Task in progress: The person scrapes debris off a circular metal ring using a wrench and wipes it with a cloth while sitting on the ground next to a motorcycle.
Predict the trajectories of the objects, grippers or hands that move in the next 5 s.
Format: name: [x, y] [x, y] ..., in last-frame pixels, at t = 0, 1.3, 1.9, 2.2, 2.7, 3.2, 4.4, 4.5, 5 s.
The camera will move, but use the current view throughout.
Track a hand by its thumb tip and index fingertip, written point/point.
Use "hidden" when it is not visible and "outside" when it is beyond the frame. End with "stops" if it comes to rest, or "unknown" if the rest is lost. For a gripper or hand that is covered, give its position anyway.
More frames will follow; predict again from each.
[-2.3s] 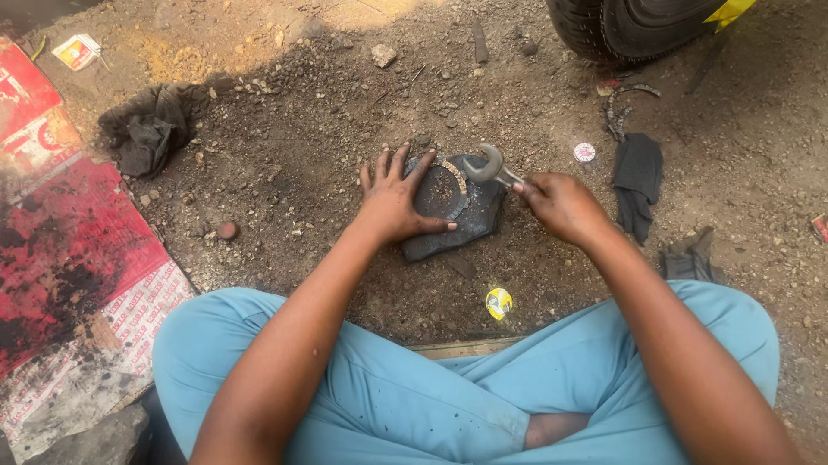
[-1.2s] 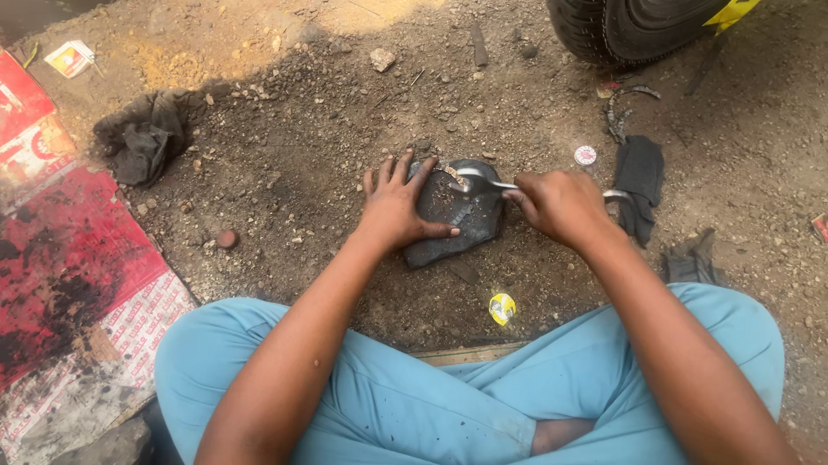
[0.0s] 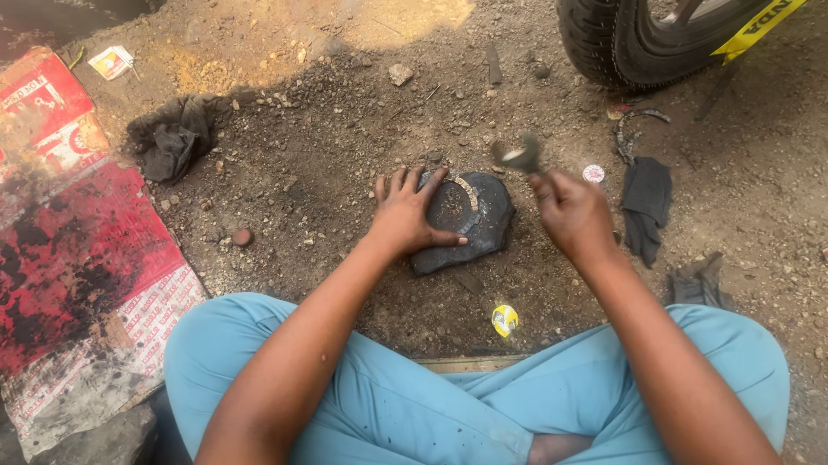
steel open-ended wrench: [543, 183] [552, 176] [537, 196] [533, 212] [543, 179] [532, 218] [550, 183] [540, 185] [535, 210]
right hand: [531, 179]/[531, 196] [533, 170]/[537, 193] [513, 201]/[524, 206] [514, 214]/[526, 216] [534, 171]/[535, 187] [515, 210]/[522, 217] [525, 185]/[544, 198] [522, 179]/[521, 194] [507, 211]/[527, 213]

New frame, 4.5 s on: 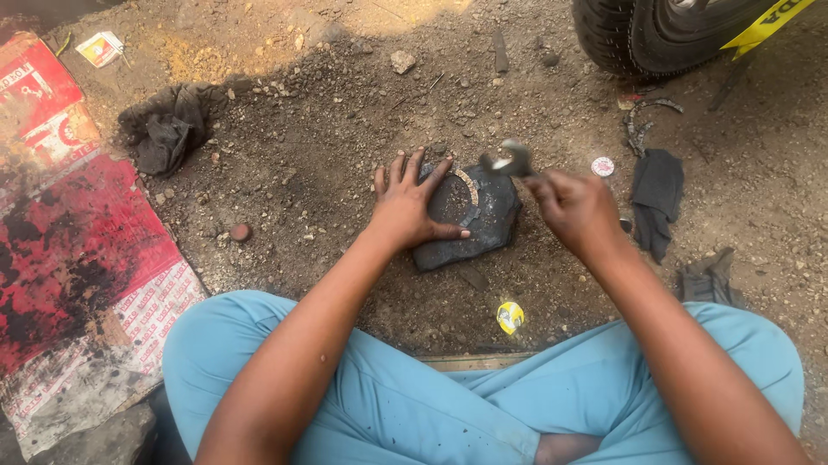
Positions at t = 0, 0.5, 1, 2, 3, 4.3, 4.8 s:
steel open-ended wrench: [546, 185] [540, 210] [561, 176] [553, 184] [557, 179] [539, 207] [534, 211]
right hand: [527, 179]/[526, 194] [511, 210]/[532, 212] [551, 165]/[546, 188] [536, 181]/[536, 200] [529, 175]/[543, 196] [529, 207]/[530, 216] [521, 215]/[528, 218]

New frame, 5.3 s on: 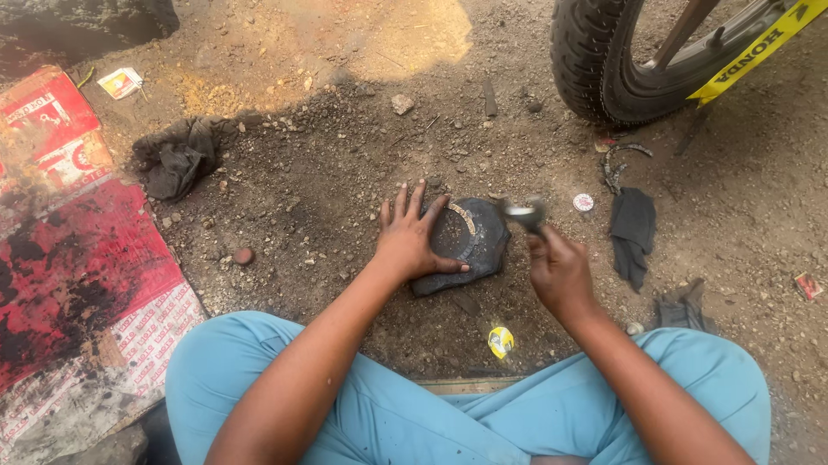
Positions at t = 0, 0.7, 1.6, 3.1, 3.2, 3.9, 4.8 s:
steel open-ended wrench: [543, 240] [518, 254] [549, 207] [514, 263] [515, 258] [529, 246] [515, 259]
right hand: [529, 235]/[522, 241] [504, 251]/[517, 262] [534, 219]/[530, 239] [499, 257]/[510, 268] [503, 248]/[512, 260] [516, 240]/[519, 244] [507, 251]/[507, 253]

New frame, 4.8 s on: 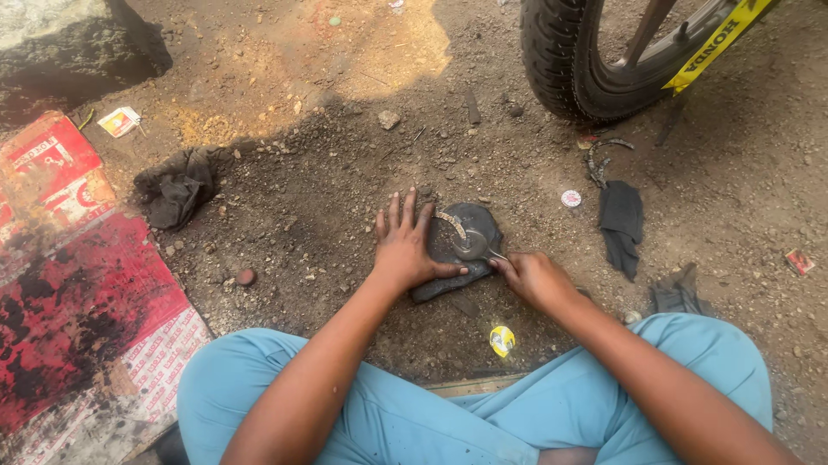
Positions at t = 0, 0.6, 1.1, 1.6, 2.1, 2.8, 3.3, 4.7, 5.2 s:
steel open-ended wrench: [510, 265] [528, 237] [518, 245] [516, 230] [517, 252] [522, 235] [521, 253] [507, 250] [504, 236]
left hand: [463, 279]/[425, 203] [467, 275]/[429, 199] [466, 274]/[426, 200] [466, 276]/[428, 200] [467, 275]/[426, 204] [455, 284]/[446, 207] [467, 278]/[425, 202] stops
right hand: [501, 257]/[502, 260] [514, 234]/[512, 236] [502, 239]/[508, 247] [508, 231]/[513, 250] [502, 248]/[506, 253] [515, 237]/[527, 256] [513, 250]/[514, 253] [502, 239]/[504, 251] [513, 251]/[511, 254]

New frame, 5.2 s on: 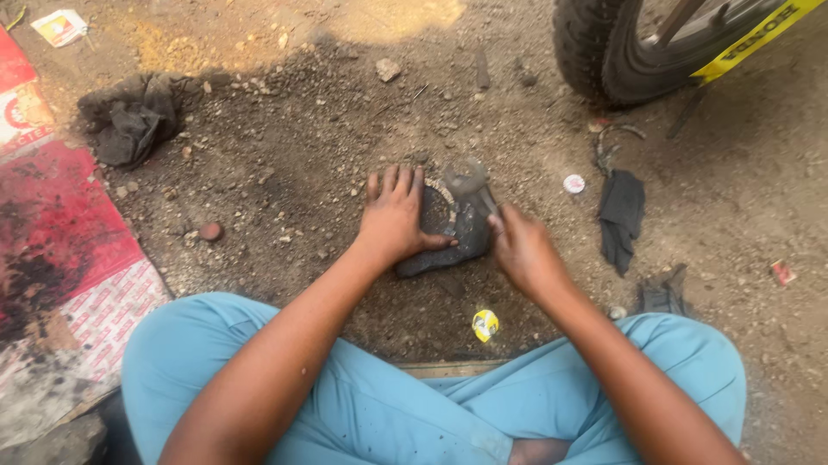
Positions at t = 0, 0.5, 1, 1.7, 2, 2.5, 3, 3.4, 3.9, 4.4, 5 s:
steel open-ended wrench: [495, 216] [504, 234] [504, 184] [494, 190] [487, 205] [524, 196] [475, 228] [490, 228] [493, 196] [472, 227] [497, 190]
left hand: [450, 248]/[414, 165] [452, 246]/[413, 167] [456, 242]/[408, 171] [456, 243]/[411, 169] [457, 244]/[412, 173] [456, 242]/[411, 172] [456, 242]/[408, 174] [454, 241]/[408, 173] [456, 239]/[411, 174] [454, 241]/[410, 173] [456, 240]/[434, 175]
right hand: [503, 233]/[500, 235] [497, 232]/[495, 235] [503, 201]/[501, 210] [495, 208]/[498, 218] [492, 206]/[495, 218] [505, 196]/[500, 211] [481, 226]/[477, 227] [492, 226]/[490, 222] [494, 216]/[490, 220] [479, 225]/[480, 215] [502, 216]/[502, 161]

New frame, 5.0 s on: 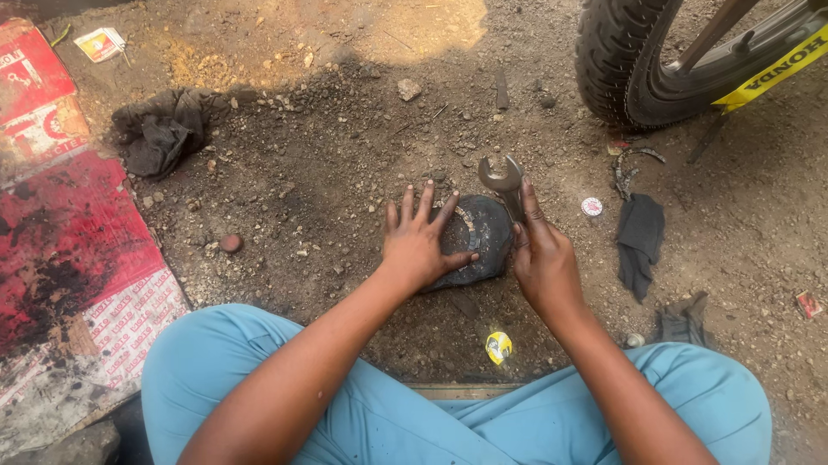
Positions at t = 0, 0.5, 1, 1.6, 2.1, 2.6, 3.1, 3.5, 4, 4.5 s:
steel open-ended wrench: [519, 214] [510, 249] [526, 211] [515, 241] [536, 216] [507, 254] [606, 227] [537, 256] [548, 237] [545, 241]
left hand: [475, 262]/[454, 195] [476, 261]/[455, 192] [474, 264]/[442, 188] [477, 263]/[446, 188] [477, 263]/[449, 188] [477, 262]/[448, 188] [437, 270]/[391, 188] [470, 291]/[422, 205] [460, 285]/[446, 202] [464, 286]/[453, 204]
right hand: [523, 240]/[525, 186] [517, 254]/[492, 209] [537, 240]/[525, 194] [520, 252]/[511, 200] [528, 241]/[533, 189] [507, 267]/[490, 223] [597, 234]/[588, 230] [526, 255]/[541, 271] [534, 238]/[547, 250] [541, 250]/[528, 254]

